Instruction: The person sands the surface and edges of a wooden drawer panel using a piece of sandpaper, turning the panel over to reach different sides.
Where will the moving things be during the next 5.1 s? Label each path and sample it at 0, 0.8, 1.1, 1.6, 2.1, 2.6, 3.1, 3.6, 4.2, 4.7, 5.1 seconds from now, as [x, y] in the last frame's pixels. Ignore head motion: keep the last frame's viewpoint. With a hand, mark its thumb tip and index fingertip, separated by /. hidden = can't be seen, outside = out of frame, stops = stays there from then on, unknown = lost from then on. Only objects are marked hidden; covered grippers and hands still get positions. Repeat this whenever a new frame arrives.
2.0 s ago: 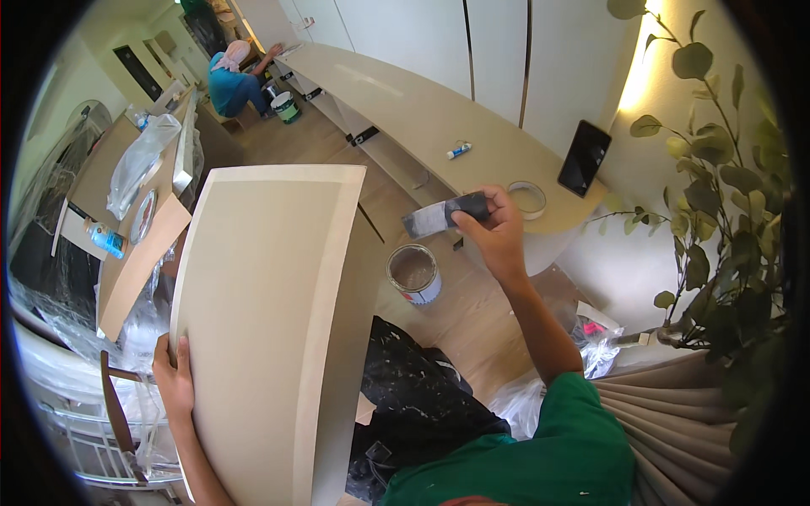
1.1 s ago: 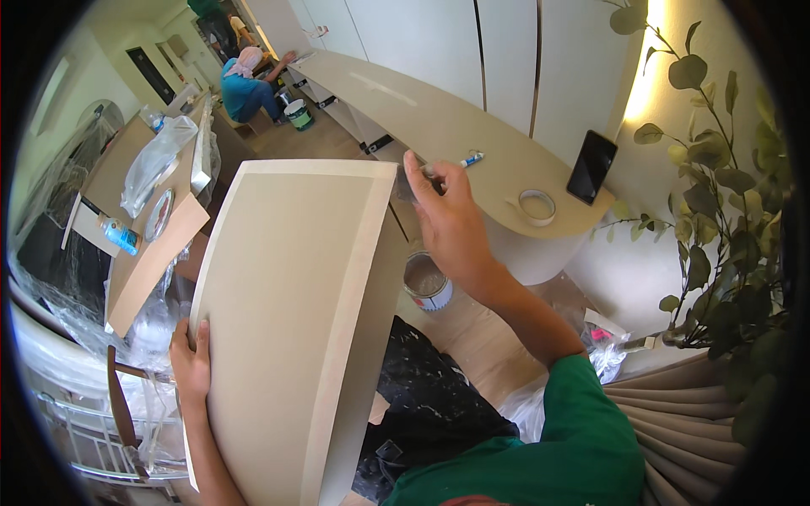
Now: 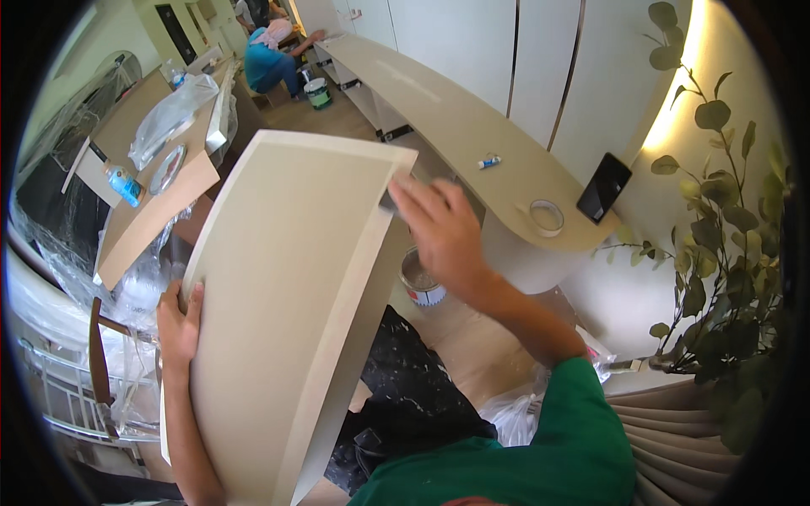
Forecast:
dark gray piece of sandpaper: [392, 196] [380, 221] [358, 235] [320, 278] [288, 318] [345, 166] [372, 159] [368, 177] [359, 183] [395, 123] [286, 261]
left hand: [193, 284]/[185, 286] [196, 287]/[185, 289] [199, 273]/[191, 282] [210, 262]/[203, 272] [209, 256]/[203, 269] [208, 259]/[202, 271] [211, 263]/[202, 272] [207, 268]/[197, 276] [205, 270]/[197, 278] [210, 259]/[203, 268] [211, 256]/[203, 265]
right hand: [418, 204]/[400, 170] [409, 229]/[385, 201] [388, 258]/[361, 231] [421, 214]/[404, 175] [324, 329]/[293, 319] [364, 193]/[344, 167] [389, 189]/[371, 159] [398, 203]/[370, 179] [390, 207]/[361, 185] [423, 161]/[400, 120] [315, 285]/[291, 270]

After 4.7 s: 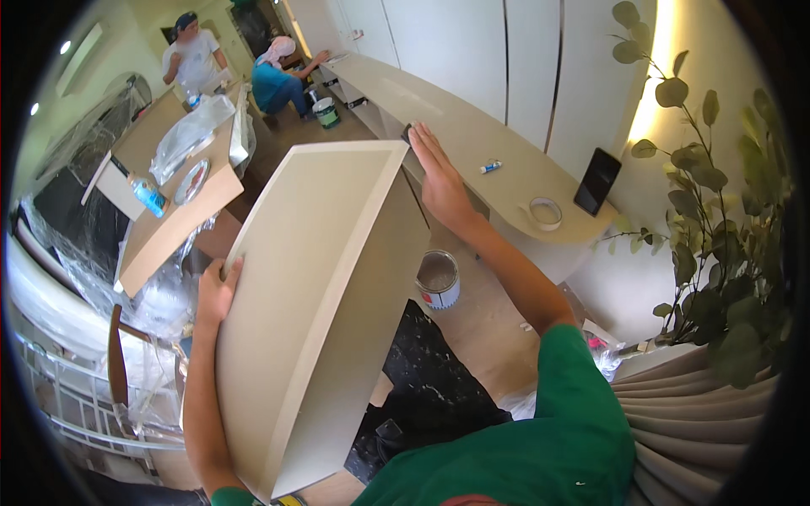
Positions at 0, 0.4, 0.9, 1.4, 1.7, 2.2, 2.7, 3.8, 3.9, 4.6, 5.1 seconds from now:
beige wooden drawer with taped edges: [316, 304] [307, 311] [295, 321] [292, 326] [300, 316] [302, 317] [302, 321] [315, 312] [316, 311] [313, 323] [302, 322]
dark gray piece of sandpaper: [408, 134] [316, 253] [279, 292] [292, 257] [248, 396] [259, 384] [300, 314] [394, 136] [393, 143] [394, 138] [285, 418]
left hand: [239, 260]/[231, 269] [240, 257]/[231, 268] [236, 260]/[231, 276] [236, 262]/[230, 277] [240, 256]/[234, 272] [240, 258]/[233, 273] [237, 260]/[227, 271] [243, 262]/[231, 274] [244, 261]/[231, 273] [239, 263]/[228, 275] [241, 261]/[218, 259]
right hand: [433, 167]/[412, 131] [342, 275]/[321, 261] [309, 319]/[284, 300] [316, 282]/[296, 258] [288, 412]/[257, 399] [298, 407]/[268, 399] [332, 322]/[303, 314] [433, 152]/[406, 126] [427, 160]/[401, 138] [410, 163]/[391, 143] [334, 434]/[289, 428]

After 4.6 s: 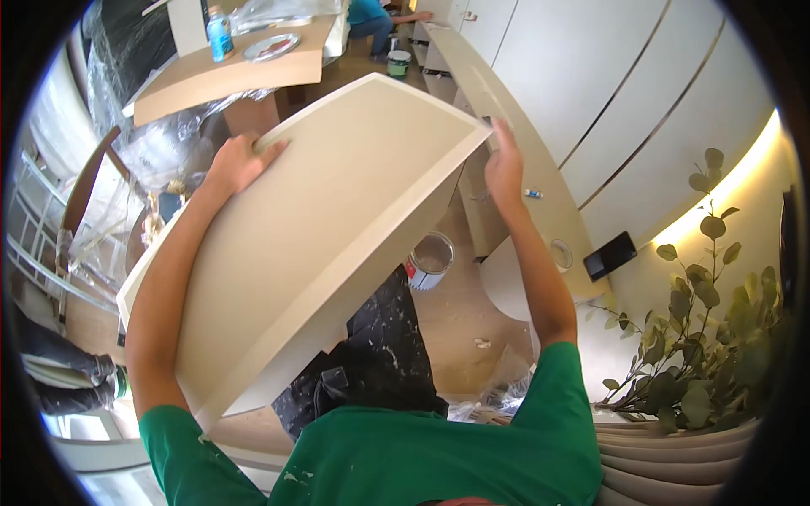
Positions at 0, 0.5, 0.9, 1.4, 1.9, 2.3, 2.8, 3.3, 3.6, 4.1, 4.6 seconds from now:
beige wooden drawer with taped edges: [316, 240] [304, 235] [273, 254] [270, 258] [283, 251] [288, 251] [287, 267] [254, 308] [238, 319] [229, 325] [251, 298]
dark gray piece of sandpaper: [487, 123] [259, 324] [320, 239] [287, 283] [197, 420] [259, 353] [265, 283] [282, 196] [298, 190] [311, 245] [253, 397]
left hand: [280, 145]/[255, 152] [284, 144]/[253, 132] [212, 192]/[200, 206] [215, 187]/[202, 207] [215, 187]/[202, 209] [221, 187]/[207, 210] [228, 191]/[215, 208] [200, 291]/[178, 247] [237, 421]/[183, 344] [173, 364]/[131, 322] [167, 370]/[147, 335]
right hand: [488, 150]/[483, 125] [303, 361]/[263, 336] [350, 271]/[319, 245] [317, 322]/[279, 303] [246, 433]/[211, 420] [294, 392]/[263, 368] [312, 467]/[280, 471] [340, 221]/[286, 198] [354, 208]/[300, 186] [353, 281]/[305, 250] [291, 434]/[259, 416]

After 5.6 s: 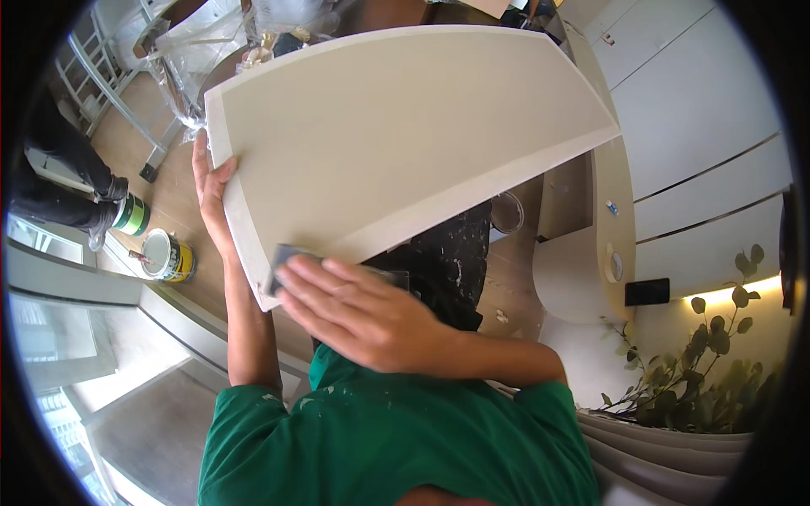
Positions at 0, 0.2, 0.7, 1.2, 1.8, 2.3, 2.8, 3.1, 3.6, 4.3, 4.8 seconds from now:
beige wooden drawer with taped edges: [399, 139] [395, 141] [391, 144] [373, 140] [330, 137] [358, 131] [422, 160] [429, 176] [407, 204] [423, 177] [437, 168]
dark gray piece of sandpaper: [289, 263] [513, 166] [494, 177] [287, 334] [267, 248] [305, 234] [363, 296] [393, 251] [381, 74] [553, 42] [592, 30]
left hand: [232, 166]/[211, 130] [230, 174]/[203, 140] [243, 170]/[206, 136] [250, 165]/[222, 142] [249, 165]/[242, 130] [262, 189]/[237, 144] [195, 144]/[221, 136] [183, 162]/[225, 146] [220, 202]/[237, 167] [182, 196]/[206, 177] [168, 191]/[184, 179]
right hand: [346, 319]/[315, 280] [504, 226]/[490, 188] [481, 234]/[472, 201] [345, 354]/[299, 336] [319, 287]/[286, 279] [335, 235]/[301, 228] [381, 326]/[346, 322] [430, 259]/[397, 237] [431, 119]/[389, 67] [571, 77]/[560, 42] [601, 57]/[588, 28]

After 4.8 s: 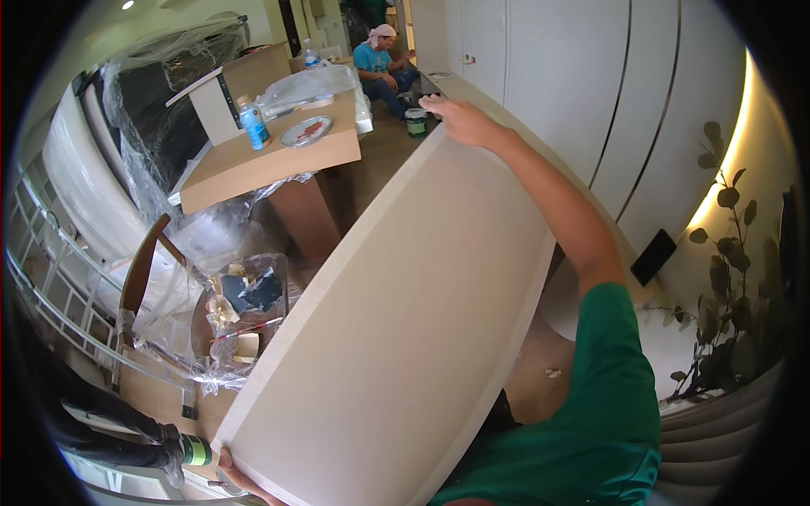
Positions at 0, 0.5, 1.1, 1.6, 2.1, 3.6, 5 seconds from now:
beige wooden drawer with taped edges: [399, 329] [390, 310] [372, 281] [369, 325] [385, 337] [339, 397] [332, 345]
dark gray piece of sandpaper: [428, 101] [581, 220] [523, 388] hidden hidden hidden hidden
left hand: [216, 452]/[222, 436] [212, 417]/[220, 404] [230, 360]/[236, 354] [207, 410]/[220, 399] [231, 435]/[237, 413] [218, 447]/[219, 429] [235, 307]/[243, 307]
right hand: [454, 118]/[424, 102] [598, 225]/[582, 219] [525, 390]/[521, 388] [517, 409]/[517, 397] [565, 261]/[561, 252] [413, 272]/[428, 281] [423, 315]/[433, 318]

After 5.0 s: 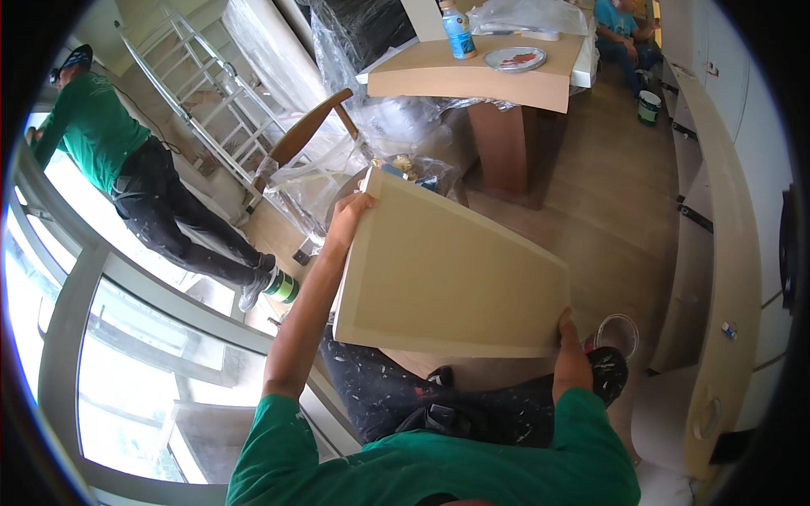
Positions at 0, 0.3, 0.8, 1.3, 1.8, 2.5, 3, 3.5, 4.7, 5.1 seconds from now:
beige wooden drawer with taped edges: [449, 278] [448, 283] [443, 286] [437, 299] [444, 319] [466, 322] [473, 330] [446, 326] stops
left hand: [367, 201]/[377, 204] [370, 207]/[380, 211] [366, 229]/[370, 225] [318, 246]/[337, 246] [320, 300]/[339, 294] [360, 314]/[374, 312] [372, 327]/[384, 330] [283, 274]/[290, 272] [255, 294]/[259, 283] [259, 297]/[264, 287]
right hand: [552, 305]/[560, 313] [553, 307]/[560, 312] [545, 265]/[556, 265] [570, 274]/[579, 285] [574, 261]/[583, 265] [586, 262]/[600, 268] [585, 261]/[601, 273] [520, 267]/[536, 244] [372, 368]/[361, 343] [376, 399]/[362, 372]

